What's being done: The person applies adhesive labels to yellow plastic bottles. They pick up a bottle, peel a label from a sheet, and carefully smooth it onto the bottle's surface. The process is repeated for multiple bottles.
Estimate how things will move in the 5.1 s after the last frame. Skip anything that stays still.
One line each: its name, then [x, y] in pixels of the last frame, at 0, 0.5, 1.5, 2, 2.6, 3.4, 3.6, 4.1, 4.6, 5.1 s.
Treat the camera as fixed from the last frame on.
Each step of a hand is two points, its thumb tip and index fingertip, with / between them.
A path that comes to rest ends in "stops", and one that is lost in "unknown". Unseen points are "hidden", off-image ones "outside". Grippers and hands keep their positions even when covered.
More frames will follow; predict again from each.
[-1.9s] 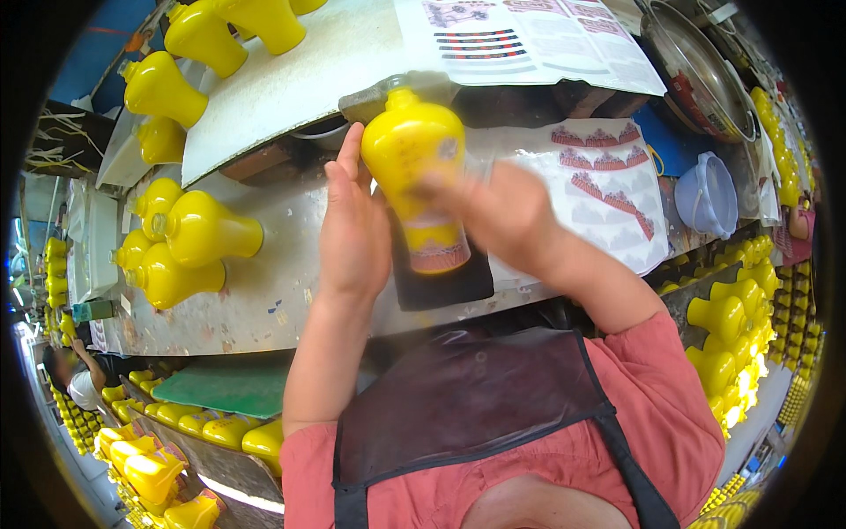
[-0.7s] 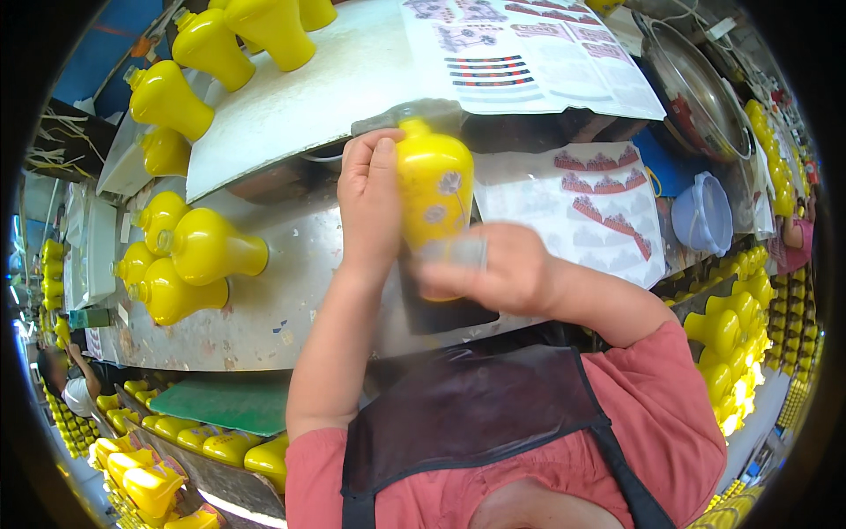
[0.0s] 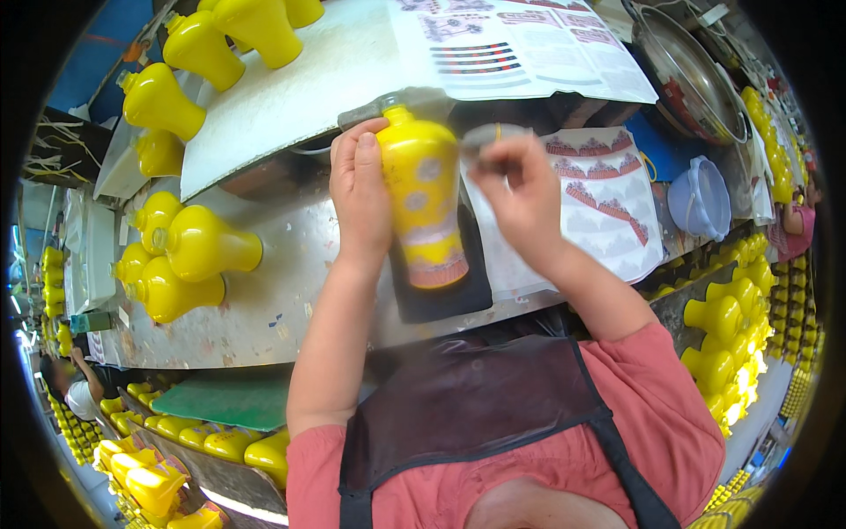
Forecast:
yellow bottle with floral decals: [423, 193] [416, 190] [420, 196] [414, 187] [412, 192] [417, 193] [417, 193] [436, 208] [420, 193] [421, 201]
brown pointed scraper: [486, 148] [437, 255] [399, 119] [463, 203] [527, 148] [521, 161] [518, 154] [557, 200] [487, 172] [481, 193]
thin dark and red label strip: [480, 70] [480, 70] [480, 70] [480, 70] [480, 70] [489, 93] [484, 90] [492, 119] [406, 125] [409, 132]
left hand: [364, 136]/[386, 131] [350, 144]/[378, 123] [359, 161]/[402, 139] [333, 158]/[391, 144] [413, 197]/[351, 155] [430, 198]/[356, 150] [401, 187]/[339, 148] [441, 124]/[469, 109] [380, 133]/[380, 140] [383, 135]/[378, 141]
right hand: [470, 174]/[486, 161] [440, 269]/[425, 268] [411, 120]/[403, 96] [458, 237]/[455, 226] [522, 94]/[515, 81] [524, 99]/[498, 117] [513, 91]/[497, 108] [498, 119]/[486, 125] [442, 103]/[448, 119] [441, 124]/[451, 130]

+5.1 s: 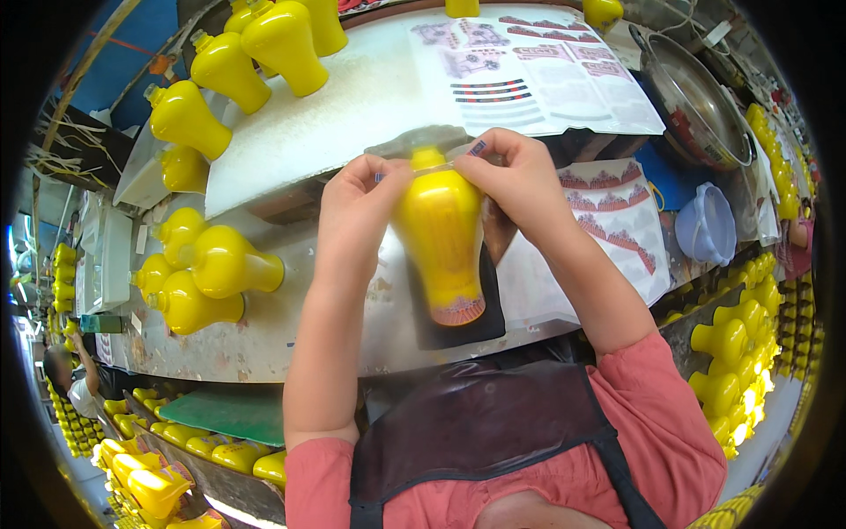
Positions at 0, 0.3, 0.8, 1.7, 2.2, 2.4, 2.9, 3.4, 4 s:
yellow bottle with floral decals: [442, 235] [451, 255] [457, 269] [461, 289] [456, 290] [455, 290] [458, 289] [462, 301] [461, 307]
brown pointed scraper: [497, 227] [516, 275] [524, 286] [546, 288] [548, 293] [550, 294] [550, 296] [550, 302] [548, 310]
thin dark and red label strip: [431, 169] [452, 208] [456, 227] [458, 260] [452, 263] [451, 266] [455, 271] [455, 277] [458, 287]
left hand: [407, 171]/[402, 176] [415, 208]/[407, 210] [420, 221]/[411, 222] [425, 247]/[417, 245] [416, 240]/[414, 230] [420, 244]/[415, 233] [423, 225]/[424, 204] [431, 269]/[430, 241] [435, 278]/[452, 223]
right hand: [461, 162]/[470, 167] [478, 199]/[489, 196] [483, 208]/[491, 204] [476, 252]/[467, 213] [476, 253]/[469, 214] [478, 255]/[469, 218] [483, 259]/[473, 223] [484, 259]/[471, 227] [479, 266]/[475, 221]

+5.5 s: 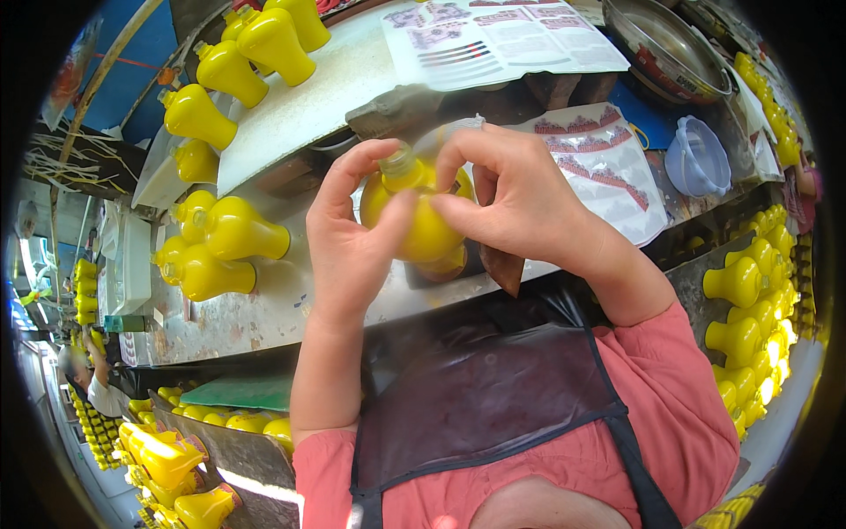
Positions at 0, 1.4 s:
left hand: [404, 195]/[384, 141] [412, 194]/[392, 177]
right hand: [442, 198]/[443, 178] [444, 178]/[450, 174]

